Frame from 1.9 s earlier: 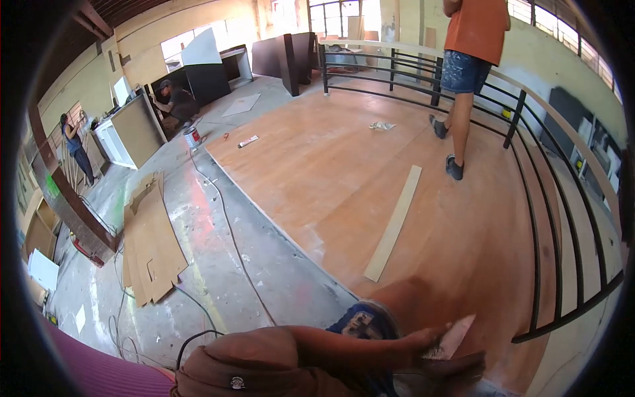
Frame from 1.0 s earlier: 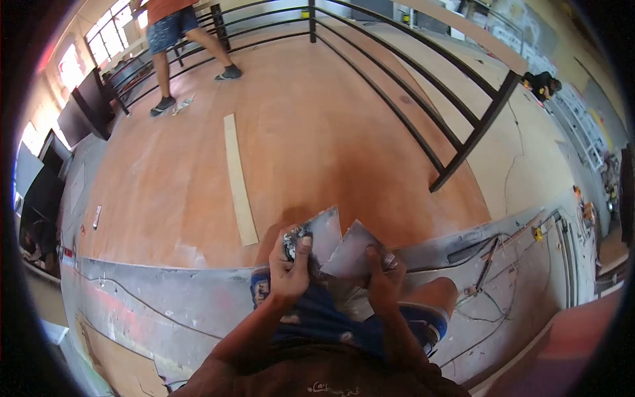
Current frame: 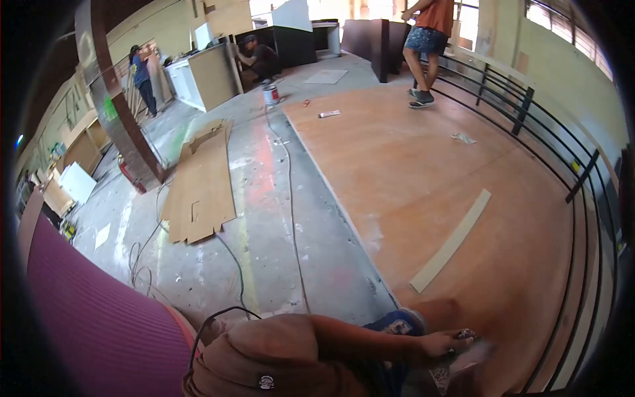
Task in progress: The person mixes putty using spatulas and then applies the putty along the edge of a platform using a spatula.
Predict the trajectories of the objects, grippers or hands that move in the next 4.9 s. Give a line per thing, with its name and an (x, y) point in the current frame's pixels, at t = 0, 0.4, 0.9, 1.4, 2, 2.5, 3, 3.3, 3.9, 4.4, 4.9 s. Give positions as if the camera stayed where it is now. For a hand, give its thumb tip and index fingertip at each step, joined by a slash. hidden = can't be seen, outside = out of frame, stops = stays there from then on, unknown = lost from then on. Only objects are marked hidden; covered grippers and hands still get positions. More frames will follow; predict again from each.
wide metal putty spatula: (458, 357) (461, 347) (466, 348) (483, 329) (474, 331) hidden hidden hidden hidden hidden hidden
left hand: (471, 337)/(476, 343) (469, 318)/(475, 326) (460, 333)/(464, 335) (478, 318)/(482, 319) (482, 311)/(487, 319) (476, 344)/(482, 354) (468, 375)/(466, 377) (478, 355)/(476, 370) (463, 378)/(461, 393) (461, 378)/(458, 391) (463, 371)/(459, 385)
right hand: (487, 383)/(490, 376) (489, 384)/(492, 376) (495, 390)/(495, 379) (498, 395)/(498, 381) (499, 393)/(497, 379) (496, 384)/(494, 372) (494, 387)/(493, 374) (494, 384)/(493, 372) (492, 377)/(490, 368) (489, 374)/(487, 365) (486, 371)/(485, 364)

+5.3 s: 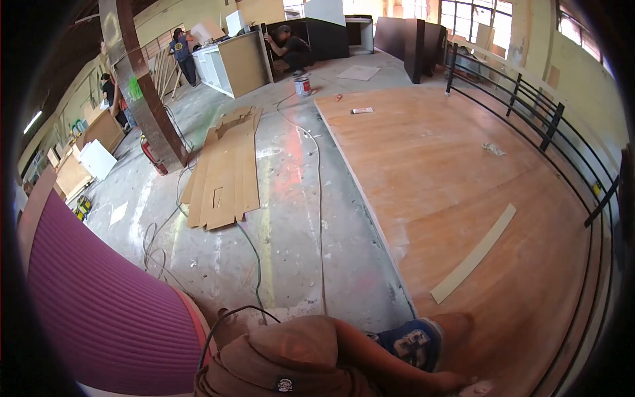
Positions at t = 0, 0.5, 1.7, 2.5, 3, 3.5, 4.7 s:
wide metal putty spatula: hidden (490, 351) (493, 369) (453, 392) outside (447, 396) (470, 363)
left hand: (479, 372)/(475, 388) (494, 322)/(496, 337) (494, 364)/(497, 358) (473, 376)/(470, 380) outside (467, 388)/(460, 395) (483, 358)/(471, 359)
right hand: (492, 388)/(491, 382) (490, 392)/(489, 386) outside outside outside outside outside

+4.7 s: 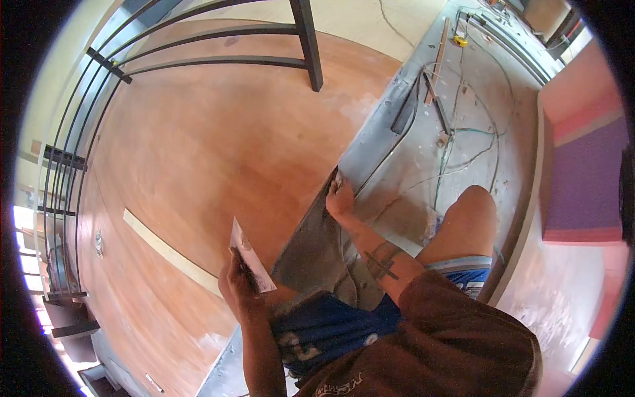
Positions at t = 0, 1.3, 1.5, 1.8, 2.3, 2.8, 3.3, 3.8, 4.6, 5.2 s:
wide metal putty spatula: (250, 258) (258, 252) (259, 253) (259, 252) (254, 247) (255, 253) (258, 252) (253, 258) (265, 224) (304, 237)
wide metal putty spatula: (337, 179) (338, 179) (337, 180) (338, 180) (353, 184) (339, 180) (339, 180) (341, 177) (330, 166) (351, 169)
left hand: (235, 250)/(247, 253) (243, 242)/(257, 259) (245, 240)/(258, 260) (245, 241)/(257, 261) (239, 236)/(257, 255) (244, 243)/(255, 254) (242, 240)/(259, 253) (237, 247)/(254, 262) (243, 231)/(248, 222) (299, 248)/(305, 231)
right hand: (333, 178)/(339, 173) (333, 179)/(341, 173) (334, 179)/(340, 172) (334, 180)/(341, 174) (346, 178)/(349, 180) (334, 181)/(342, 177) (335, 177)/(340, 172) (336, 174)/(344, 173) (345, 155)/(339, 159) (365, 166)/(357, 166)

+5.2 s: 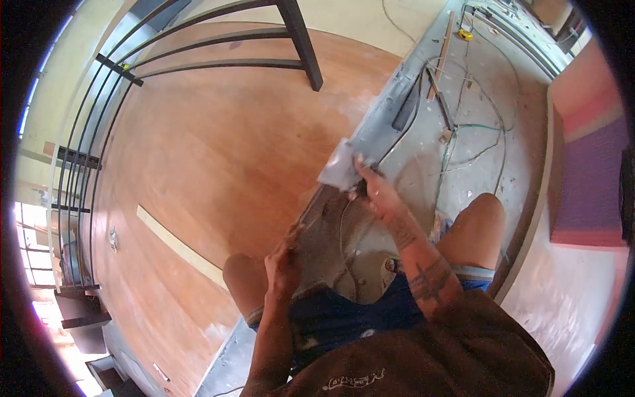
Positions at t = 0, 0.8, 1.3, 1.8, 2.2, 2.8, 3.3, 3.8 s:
wide metal putty spatula: (295, 232) (275, 234) (269, 242) (263, 250) (275, 242) (269, 224) (301, 215) (281, 220)
wide metal putty spatula: (343, 167) (318, 183) (370, 155) (347, 164) (312, 201) (325, 186) (348, 159) (346, 160)
left hand: (290, 243)/(295, 227) (262, 238)/(266, 230) (256, 246)/(261, 241) (250, 256)/(254, 248) (257, 234)/(272, 230) (260, 231)/(256, 219) (292, 231)/(298, 213) (278, 229)/(276, 212)
right hand: (357, 163)/(350, 164) (324, 179)/(329, 167) (367, 152)/(367, 148) (344, 161)/(345, 158) (312, 208)/(310, 197) (326, 201)/(318, 186) (356, 156)/(353, 154) (347, 158)/(351, 150)

